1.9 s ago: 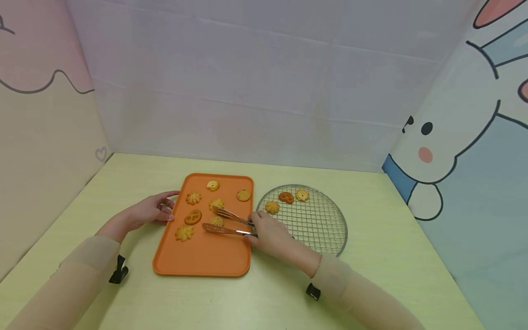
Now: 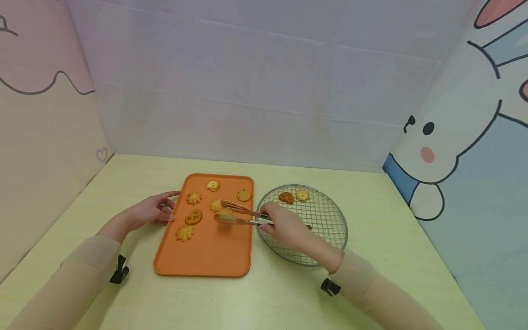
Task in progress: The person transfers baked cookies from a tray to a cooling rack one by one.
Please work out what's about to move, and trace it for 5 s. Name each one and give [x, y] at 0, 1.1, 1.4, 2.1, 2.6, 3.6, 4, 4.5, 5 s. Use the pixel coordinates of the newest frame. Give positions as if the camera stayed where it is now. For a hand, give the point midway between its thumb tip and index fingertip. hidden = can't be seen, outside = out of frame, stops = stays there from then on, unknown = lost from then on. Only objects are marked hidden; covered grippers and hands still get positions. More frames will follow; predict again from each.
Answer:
metal tongs: [255, 217] [287, 205] [295, 208] [306, 217] [305, 222] [302, 224] [302, 223] [301, 218] [294, 207]
round swirl cookie: [225, 214] [256, 200] [264, 204] [276, 211] [276, 218] [274, 222] stops
right hand: [258, 222] [291, 211] [300, 213] [309, 221] [308, 225] [306, 227] [307, 225] [305, 220] [297, 212]

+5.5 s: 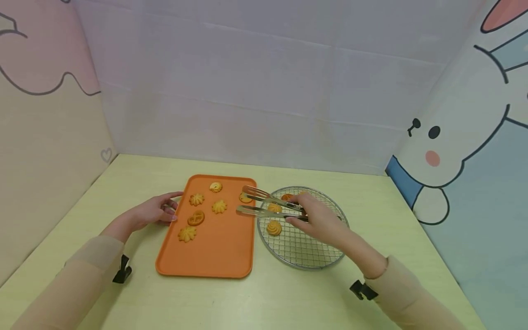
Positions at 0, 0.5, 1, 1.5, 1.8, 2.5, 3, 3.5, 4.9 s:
metal tongs: [280, 207] [261, 208] [238, 226] [227, 234] [229, 236] [221, 233] [218, 234] [217, 234] [235, 230]
flower-shaped cookie: [187, 235] [187, 235] [187, 235] [187, 235] [187, 235] [187, 235] [186, 235] [187, 235] [200, 231]
right hand: [285, 212] [265, 214] [244, 230] [232, 236] [231, 237] [223, 234] [220, 235] [219, 236] [237, 232]

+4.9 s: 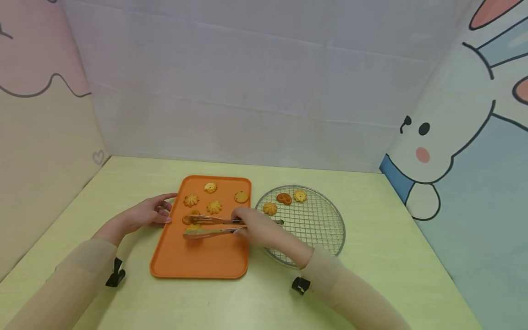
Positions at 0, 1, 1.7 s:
metal tongs: [229, 226] [249, 211] [268, 205]
flower-shaped cookie: [194, 228] [211, 212] [230, 204]
right hand: [230, 229] [254, 215] [272, 211]

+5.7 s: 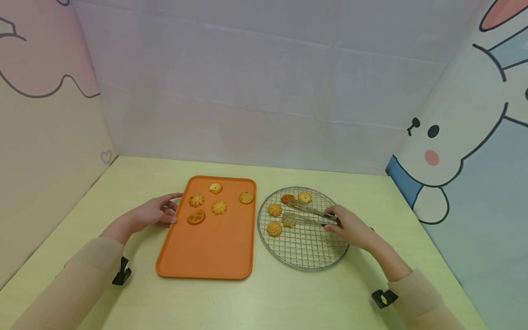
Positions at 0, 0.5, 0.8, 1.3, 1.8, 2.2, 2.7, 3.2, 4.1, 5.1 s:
metal tongs: [321, 217] [314, 205] [307, 201] [291, 196] [280, 193] [275, 194] [272, 194] [268, 197] [264, 201] [265, 201]
right hand: [324, 220] [317, 211] [309, 205] [294, 199] [282, 195] [276, 195] [274, 195] [271, 199] [267, 202] [269, 204]

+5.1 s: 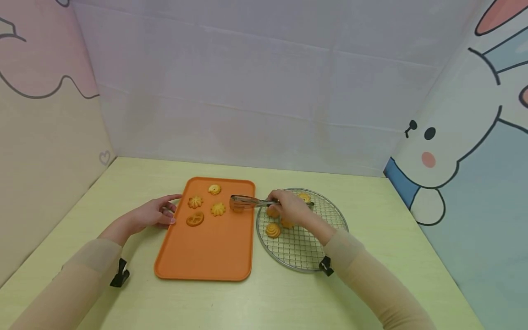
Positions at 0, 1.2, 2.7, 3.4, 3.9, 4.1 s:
metal tongs: [263, 203] [285, 196] [332, 207] [333, 219] stops
flat round chocolate chip cookie: [238, 205] [255, 196] [301, 201] [304, 216] stops
right hand: [267, 205] [289, 198] [337, 213] [337, 224] stops

